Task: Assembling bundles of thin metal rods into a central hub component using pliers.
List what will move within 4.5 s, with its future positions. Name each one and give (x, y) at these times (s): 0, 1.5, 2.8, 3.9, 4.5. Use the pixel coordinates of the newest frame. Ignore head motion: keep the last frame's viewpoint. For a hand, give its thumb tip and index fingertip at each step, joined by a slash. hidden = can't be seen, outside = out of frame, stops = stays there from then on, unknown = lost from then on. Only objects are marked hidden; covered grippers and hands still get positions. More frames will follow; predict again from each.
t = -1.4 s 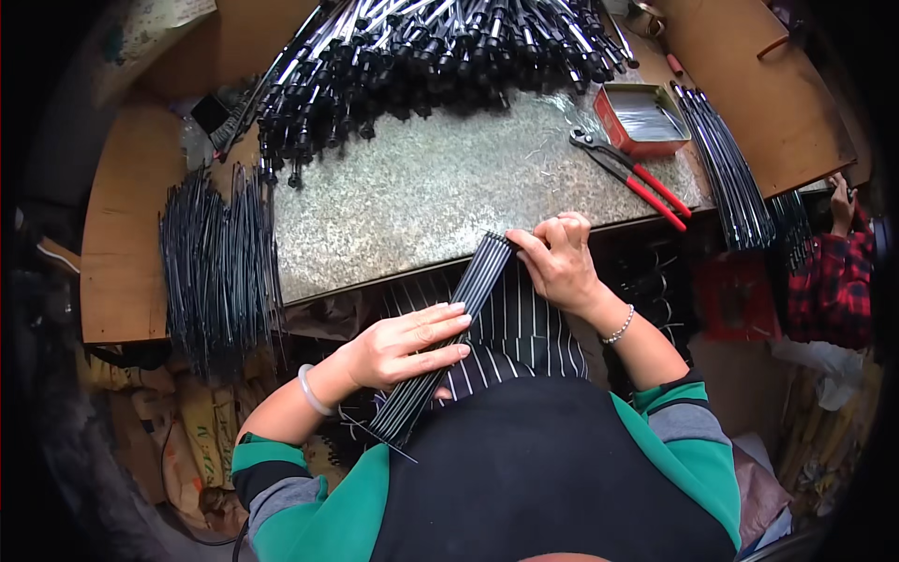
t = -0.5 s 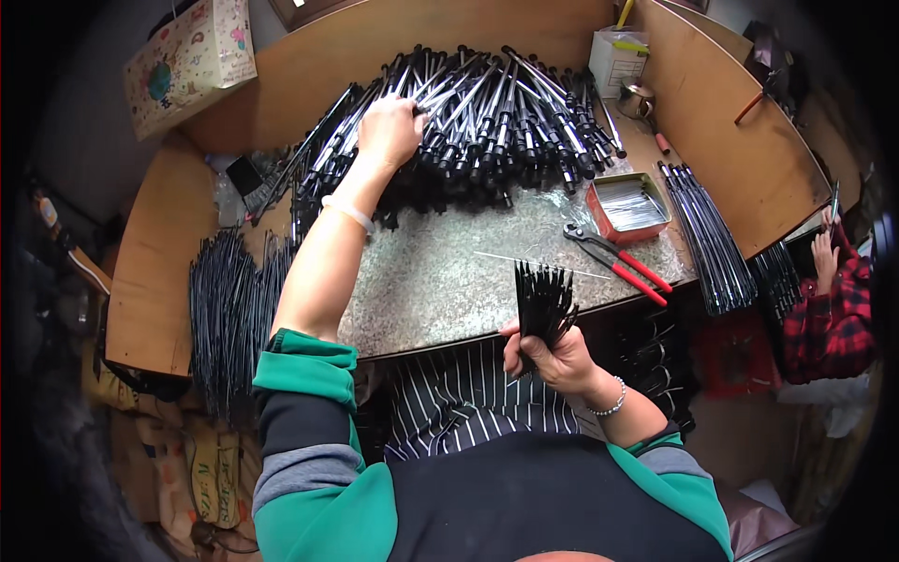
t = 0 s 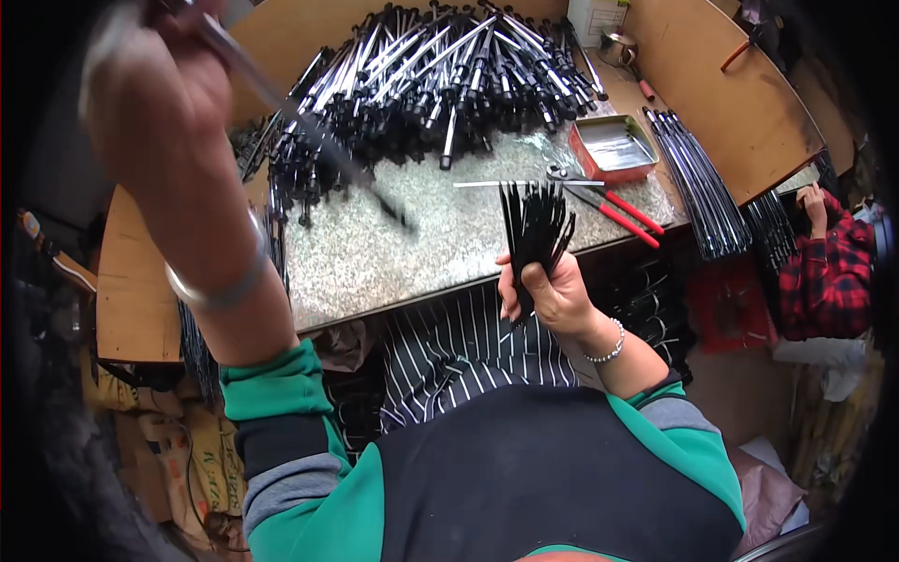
bundle of thin black metal ribs threaded on wire: (534, 246) (473, 266) (473, 261) (467, 258) (455, 262)
metal umbrella shaft with black hub: hidden (418, 272) (452, 263) (459, 259) (448, 257)
right hand: (529, 269)/(502, 265) (470, 283)/(446, 287) (472, 265)/(449, 248) (465, 260)/(460, 248) (471, 259)/(475, 236)

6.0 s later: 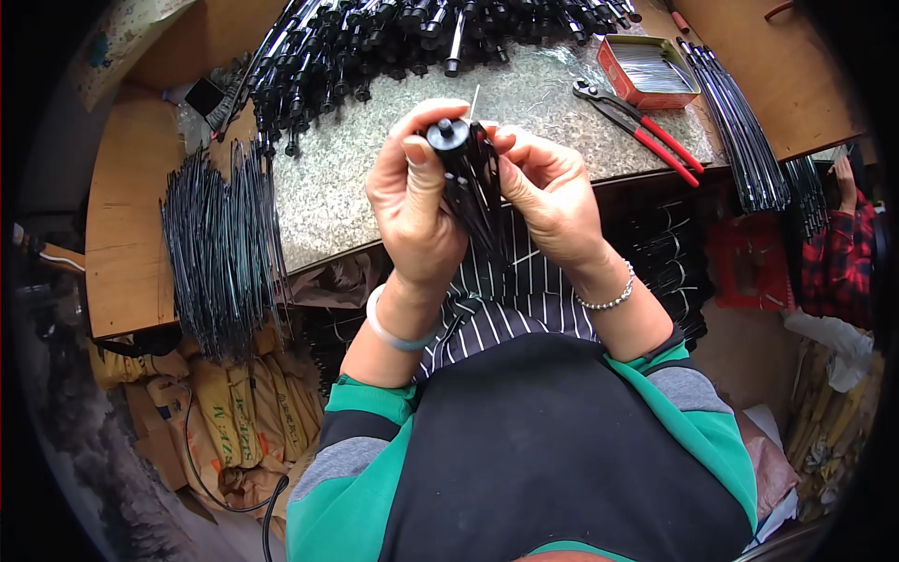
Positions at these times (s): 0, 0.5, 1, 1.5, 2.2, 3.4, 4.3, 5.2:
bundle of thin black metal ribs threaded on wire: (475, 197) (434, 213) (463, 244) (396, 209) (405, 198) (412, 220) (415, 213) (491, 163)
metal umbrella shaft with black hub: (468, 190) (429, 207) (463, 238) (394, 199) (404, 191) (411, 210) (413, 204) (533, 171)
red-handled pliers: (636, 126) (636, 126) (636, 126) (615, 121) (533, 199) (536, 258) (520, 215) (611, 137)
left hand: (392, 143)/(444, 95) (489, 177)/(465, 134) (493, 197)/(466, 149) (433, 154)/(430, 147) (438, 157)/(431, 139) (452, 176)/(455, 154) (461, 176)/(464, 162) (341, 136)/(400, 108)
right hand: (493, 163)/(475, 164) (477, 259)/(483, 173) (520, 205)/(511, 242) (639, 168)/(644, 167) (597, 266)/(607, 227) (594, 335)/(565, 288) (574, 262)/(541, 202) (535, 217)/(548, 104)

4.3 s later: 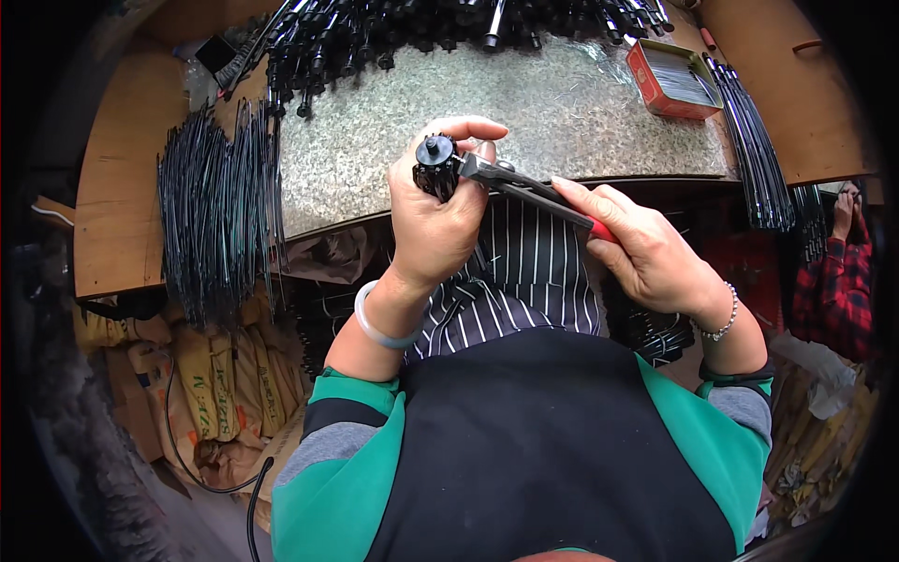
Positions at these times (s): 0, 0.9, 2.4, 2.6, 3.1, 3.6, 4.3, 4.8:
bundle of thin black metal ribs threaded on wire: (438, 183) (524, 141) (533, 81) (538, 85) (535, 77) (547, 61) (544, 67) (528, 79)
metal umbrella shaft with black hub: (438, 173) (567, 155) (527, 6) (546, 13) (513, 13) (514, 16) (520, 18) (517, 8)
red-handled pliers: (545, 198) (633, 137) stops
left hand: (492, 150)/(496, 136) (368, 93)/(435, 73) outside (559, 25)/outside (534, 18)/outside (531, 3)/outside (570, 33)/outside (558, 24)/outside
right hand: (592, 253)/(565, 189) (561, 202)/(587, 93) (559, 72)/outside (545, 82)/(595, 1) (550, 95)/(562, 69) (562, 97)/(561, 71) (540, 111)/(558, 55) (537, 100)/(563, 33)

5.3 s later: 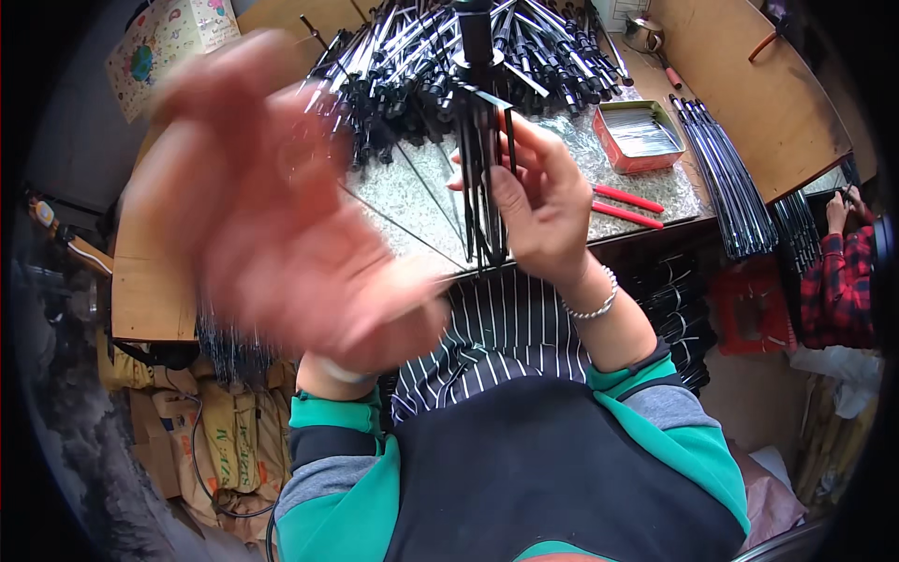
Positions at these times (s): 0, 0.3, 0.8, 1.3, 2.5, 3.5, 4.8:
bundle of thin black metal ribs threaded on wire: (482, 183) (479, 187) (477, 190) (462, 182) (474, 182) (430, 202) (419, 279)
metal umbrella shaft with black hub: (478, 119) (467, 132) (466, 133) (449, 132) (465, 128) (400, 169) (409, 263)
red-handled pliers: (601, 201) (601, 201) (601, 201) (601, 201) (601, 201) (601, 201) (583, 186)
left hand: (363, 181)/(239, 78) (444, 152)/(319, 31) (446, 141)/(457, 62) (466, 140)/(450, 77) (483, 126)/(471, 51) (452, 158)/(409, 88) (447, 237)/(469, 219)
right hand: (482, 178)/(489, 114) (488, 182)/(461, 130) (482, 185)/(453, 137) (480, 196)/(486, 164) (471, 192)/(489, 164) (475, 257)/(489, 211) (603, 210)/(609, 197)

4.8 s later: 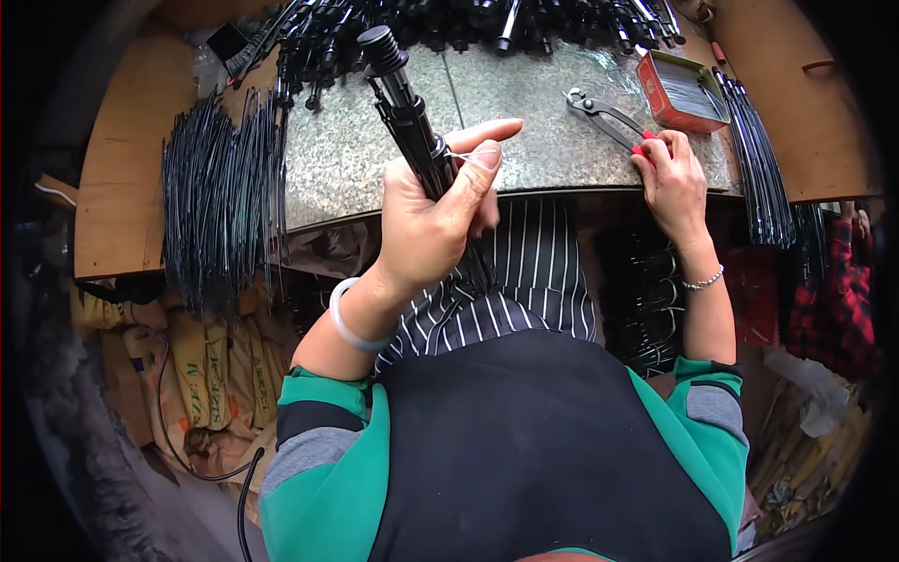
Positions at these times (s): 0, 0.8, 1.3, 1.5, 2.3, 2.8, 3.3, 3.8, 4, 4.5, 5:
bundle of thin black metal ribs threaded on wire: (442, 190) (431, 186) (427, 204) (432, 201) (444, 200) (446, 222) (585, 210) (822, 207) (758, 152) hidden hidden
metal umbrella shaft with black hub: (433, 169) (424, 163) (419, 185) (425, 181) (441, 180) (425, 189) (595, 236) (816, 184) (758, 136) hidden hidden
red-handled pliers: (621, 129) (551, 176) (546, 257) (536, 222) (546, 217) (597, 130) (613, 144) stops
left hand: (487, 143)/(514, 128) (473, 146)/(497, 129) (484, 178)/(500, 135) (479, 167)/(506, 138) (494, 183)/(511, 146) (450, 133)/(480, 79) (592, 361)/(652, 341) (545, 304)/(578, 279) (509, 233)/(522, 207) (284, 168)/(254, 156) (261, 167)/(252, 164)
right hand: (639, 160)/(648, 148) (594, 246)/(612, 225) (592, 337)/(564, 289) (567, 277)/(567, 214) (590, 257)/(587, 245) (618, 164)/(632, 141) (589, 181)/(542, 178) (795, 152)/(800, 136) (771, 150)/(762, 134) (737, 177)/(739, 152) (684, 158)/(691, 129)

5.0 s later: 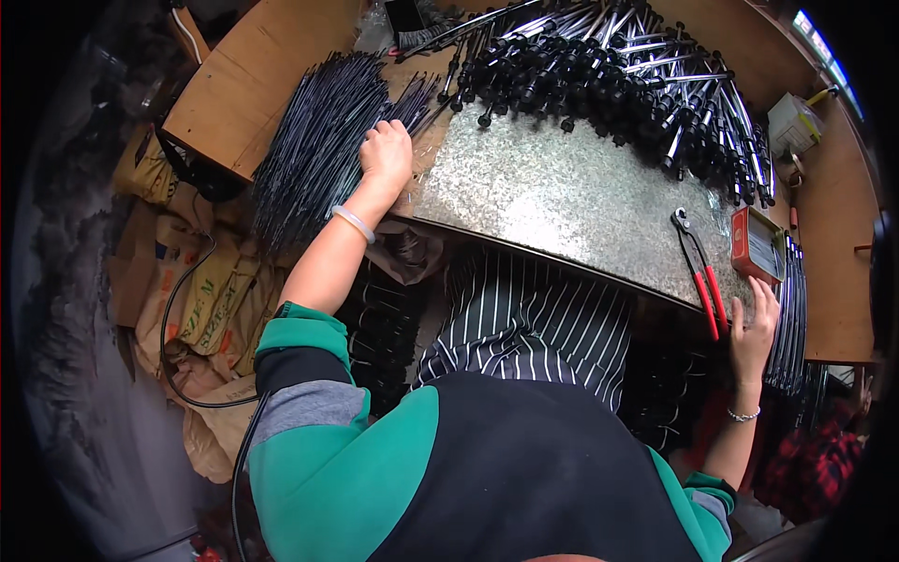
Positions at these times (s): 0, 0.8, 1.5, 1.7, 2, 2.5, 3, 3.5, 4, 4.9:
red-handled pliers: (698, 270) (705, 258) (728, 290) stops
bundle of loose thin black metal ribs: (398, 129) (413, 51) (665, 112) (669, 132) (659, 167) (563, 258) (566, 252) (586, 256) (663, 215) (686, 203)
left hand: (397, 142)/(390, 135) (407, 87)/(392, 72) (643, 181)/(649, 150) (627, 199)/(627, 176) (604, 269)/(607, 265) (547, 343)/(557, 367) (533, 331)/(560, 351) (564, 364)/(551, 400) (622, 354)/(620, 305) (693, 146)/(715, 95)
right hand: (742, 301)/(756, 279) (705, 280)/(726, 256) (611, 113)/(621, 81) (653, 83)/(636, 75) (652, 85)/(648, 93) (635, 239)/(660, 205) (633, 311)/(633, 296) (628, 331)/(618, 324) (664, 358)/(636, 343) (677, 312)/(698, 296)

